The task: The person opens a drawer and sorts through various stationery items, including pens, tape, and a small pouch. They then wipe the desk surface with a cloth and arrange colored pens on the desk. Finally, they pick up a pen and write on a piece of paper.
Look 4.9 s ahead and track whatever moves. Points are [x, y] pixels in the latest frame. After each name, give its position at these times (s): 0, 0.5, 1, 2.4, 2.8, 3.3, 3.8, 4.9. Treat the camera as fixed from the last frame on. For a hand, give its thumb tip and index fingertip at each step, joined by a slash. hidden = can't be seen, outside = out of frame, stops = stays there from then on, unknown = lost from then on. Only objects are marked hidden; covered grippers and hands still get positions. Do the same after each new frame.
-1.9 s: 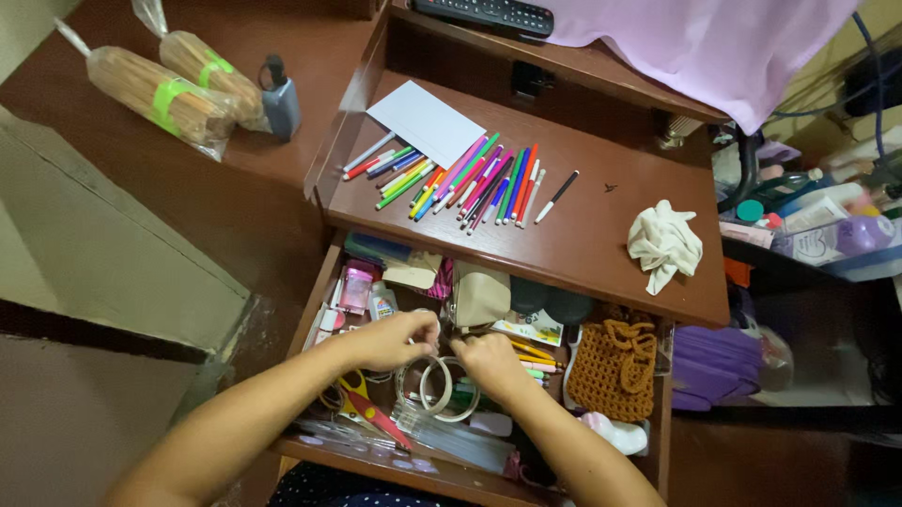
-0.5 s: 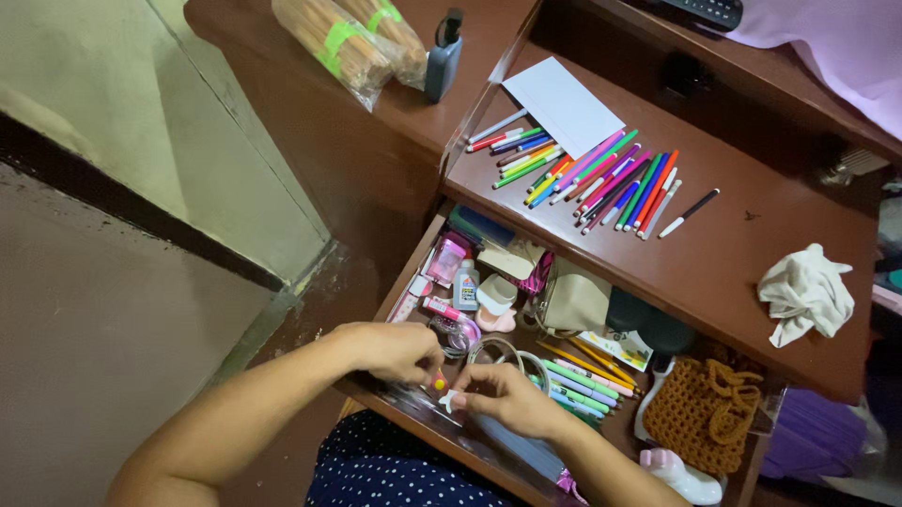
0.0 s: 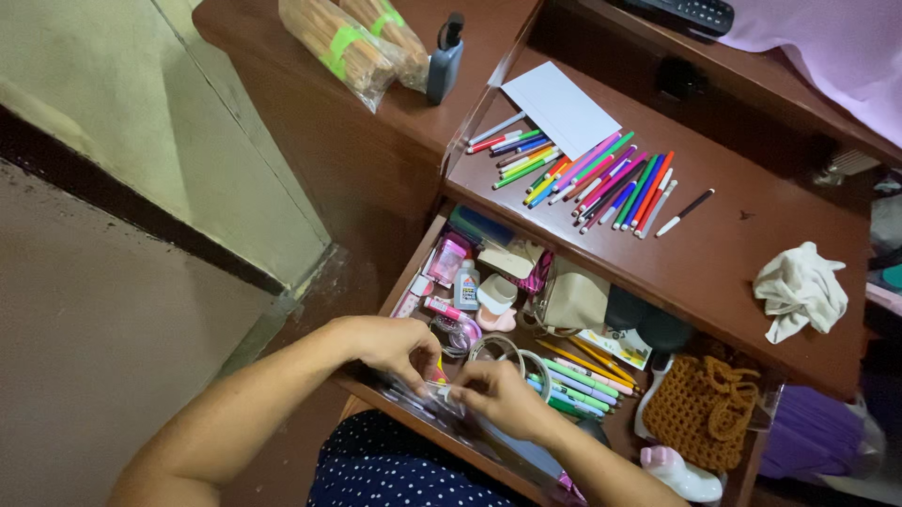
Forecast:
clear plastic packet with printed card: [441, 396] [469, 356] [521, 316] [560, 309] [549, 317] [507, 352] [443, 389] [413, 401]
left hand: [418, 396]/[423, 379] [434, 379]/[469, 329] [507, 282]/[517, 280] [536, 274]/[553, 281] [529, 275]/[550, 282] [453, 308]/[483, 326] [425, 379]/[453, 351] [389, 379]/[394, 379]
right hand: [456, 396]/[455, 397] [521, 333]/[515, 335] [590, 308]/[584, 308] [630, 295]/[614, 289] [594, 331]/[599, 299] [566, 359]/[549, 349] [479, 408]/[469, 384] [438, 422]/[443, 408]

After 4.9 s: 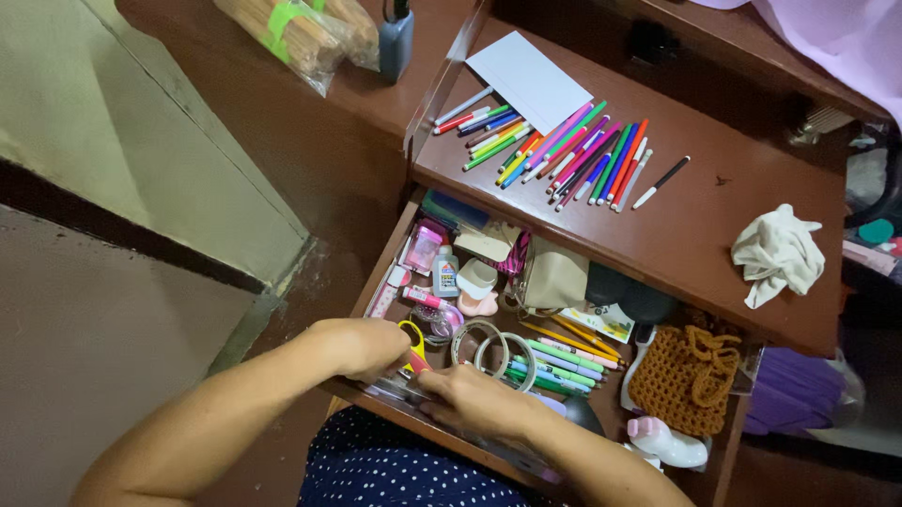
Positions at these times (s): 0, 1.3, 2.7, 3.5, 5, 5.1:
thin tape ring: [478, 348] [505, 359] [440, 296] stops
thin white tape ring: [506, 362] [512, 365] [444, 300] stops
wide tape roll with red edge: hidden hidden hidden [538, 310] [447, 372] [428, 368]
left hand: [374, 373]/[380, 372] [507, 334]/[509, 329] [535, 320]/[550, 290] [528, 301]/[534, 288] [497, 297]/[503, 282] [478, 298]/[485, 290]
right hand: [429, 412]/[432, 397] [526, 354]/[535, 345] [531, 342]/[537, 315] [535, 338]/[535, 308] [474, 413]/[472, 402] [458, 407]/[447, 394]

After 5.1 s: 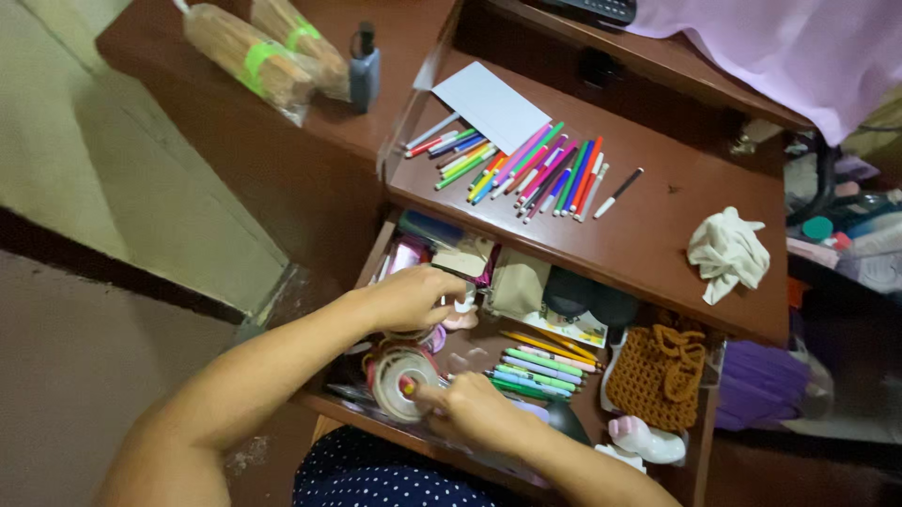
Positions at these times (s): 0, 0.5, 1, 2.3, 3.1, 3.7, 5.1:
thin tape ring: [404, 321] [379, 302] [394, 271] [394, 271] [406, 279] [412, 278] [433, 288]
thin white tape ring: [409, 324] [399, 322] [407, 316] [414, 296] [411, 287] [421, 287] [433, 291]
wide tape roll with red edge: [404, 383] [374, 387] hidden hidden hidden hidden [379, 333]
small clear tape roll: hidden hidden hidden hidden [485, 331] [473, 334] [426, 295]
left hand: [450, 312]/[456, 303] [386, 373]/[410, 339] [404, 332]/[418, 310] [427, 344]/[443, 309] [427, 333]/[439, 304] [435, 321]/[440, 313] [496, 340]/[516, 309]
right hand: [435, 419]/[425, 407] [406, 403]/[399, 396] [408, 384]/[382, 361] [490, 344]/[490, 336] [485, 349]/[485, 336] [469, 349]/[471, 340] [550, 333]/[551, 326]

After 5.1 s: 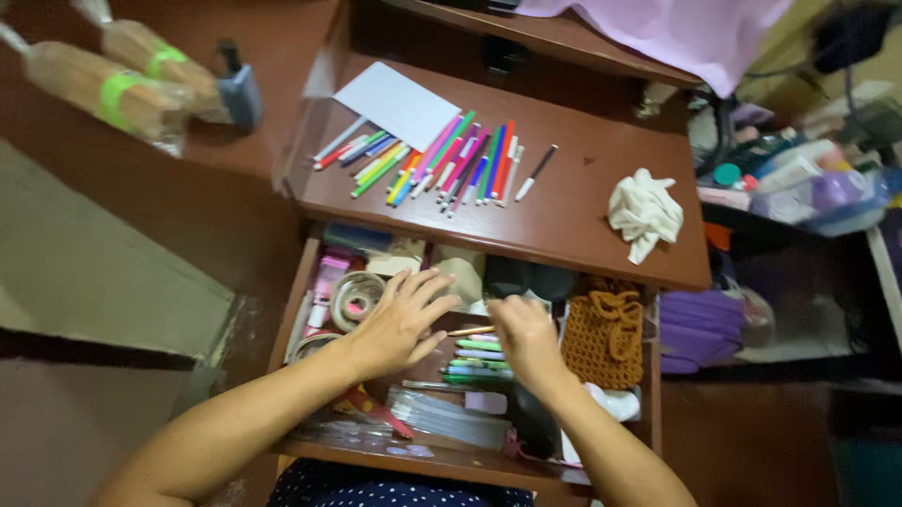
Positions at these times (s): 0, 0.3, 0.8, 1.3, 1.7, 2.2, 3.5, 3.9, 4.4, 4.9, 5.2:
crumpled white cloth: [644, 213] [644, 213] [644, 213] [629, 208] [567, 216] [657, 225] [615, 182] [585, 202] [573, 222] [674, 223] [661, 213]
black marker with white cap: [536, 172] [536, 172] [536, 172] [536, 172] [547, 161] [571, 174] [584, 236] [599, 191] [564, 212] [577, 210] [577, 193]
left hand: [442, 336]/[456, 301] [469, 332]/[486, 311] [503, 318]/[508, 308] [527, 207]/[524, 203] [532, 178]/[526, 179] [553, 199]/[549, 196] [572, 243]/[570, 240] [574, 222]/[585, 210] [556, 214]/[561, 208] [552, 224]/[546, 221] [564, 219]/[557, 211]
right hand: [493, 318]/[493, 311] [583, 308]/[586, 303] [628, 270]/[653, 252] [602, 225]/[619, 217] [537, 235]/[544, 201] [642, 246]/[655, 226] [625, 177]/[621, 175] [586, 208]/[585, 192] [580, 218]/[579, 222] [683, 211]/[681, 212] [661, 207]/[658, 214]

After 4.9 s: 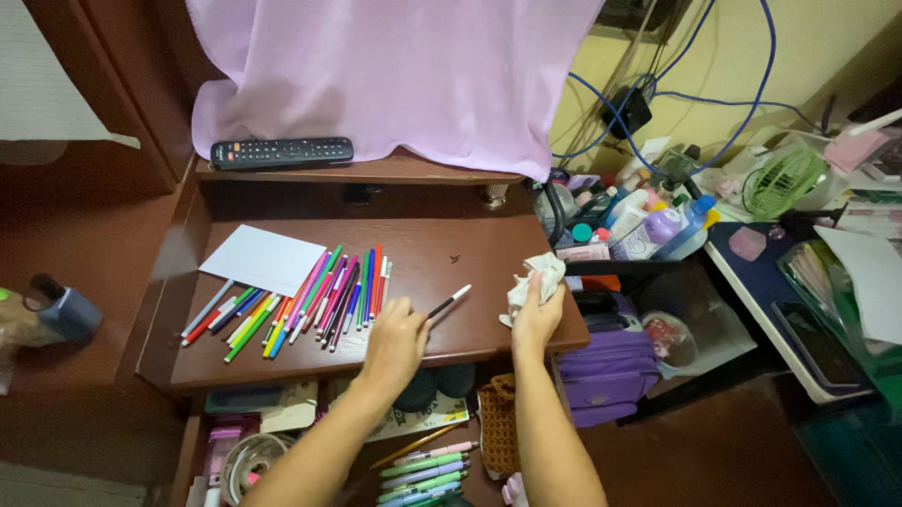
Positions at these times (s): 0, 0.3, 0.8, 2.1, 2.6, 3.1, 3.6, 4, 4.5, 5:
crumpled white cloth: [536, 284] [522, 280] [517, 280] [424, 292] [434, 285] [423, 291] [415, 359] [421, 366] [486, 343] [455, 371]
gray marker with white cap: [385, 286] [385, 286] [380, 283] [396, 337] [409, 342] [401, 339] [401, 358] [401, 375] [401, 396] outside
left hand: [429, 324]/[424, 323] [443, 314]/[435, 308] [385, 306]/[378, 308] [407, 342]/[408, 333] [415, 351]/[414, 345] [408, 342]/[405, 336] [400, 351]/[398, 356] [385, 357]/[385, 358] [380, 405]/[382, 403] outside
right hand: [535, 274]/[538, 273] [517, 276]/[521, 281] [517, 277]/[518, 276] [430, 291]/[420, 284] [438, 279]/[428, 273] [418, 297]/[412, 289] [405, 371]/[411, 362] [421, 382]/[421, 370] [482, 347]/[477, 338] [448, 379]/[452, 374]

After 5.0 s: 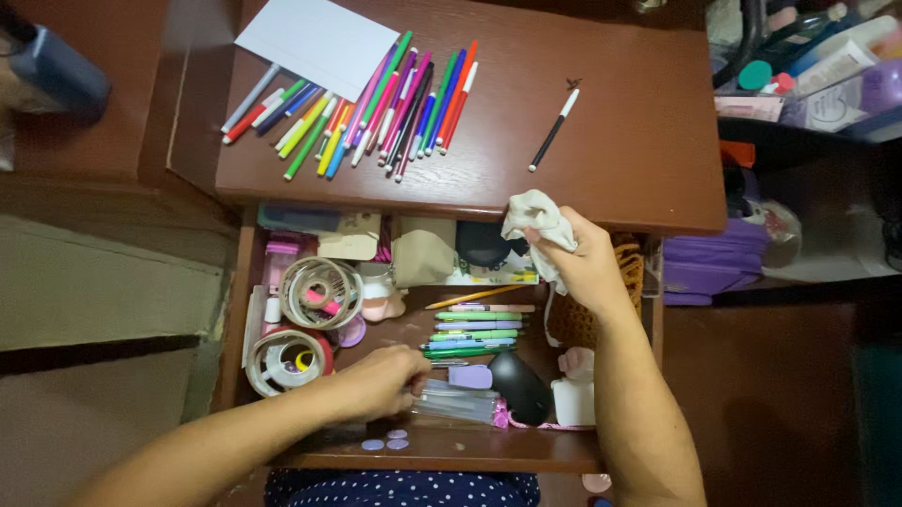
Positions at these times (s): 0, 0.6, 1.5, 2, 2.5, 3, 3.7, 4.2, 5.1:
crumpled white cloth: [538, 230] [543, 196] [588, 195] [585, 197] [586, 196] [587, 195] [588, 196] [630, 185] [567, 122]
bunch of pastel pens: [475, 331] [475, 331] [475, 331] [482, 332] [479, 328] [478, 334] [477, 330] [515, 260] [533, 91]
left hand: [410, 402]/[411, 388] [405, 373]/[410, 365] [456, 348]/[463, 333] [465, 346]/[482, 311] [468, 336]/[485, 299] [468, 340]/[486, 304] [467, 332]/[479, 312] [491, 283]/[507, 246] [535, 116]/[518, 49]
right hand: [528, 236]/[532, 231] [534, 200]/[535, 194] [586, 187]/[587, 167] [584, 187]/[585, 168] [585, 187]/[585, 166] [587, 186]/[587, 167] [594, 184]/[590, 169] [635, 174]/[635, 163] [553, 149]/[576, 122]

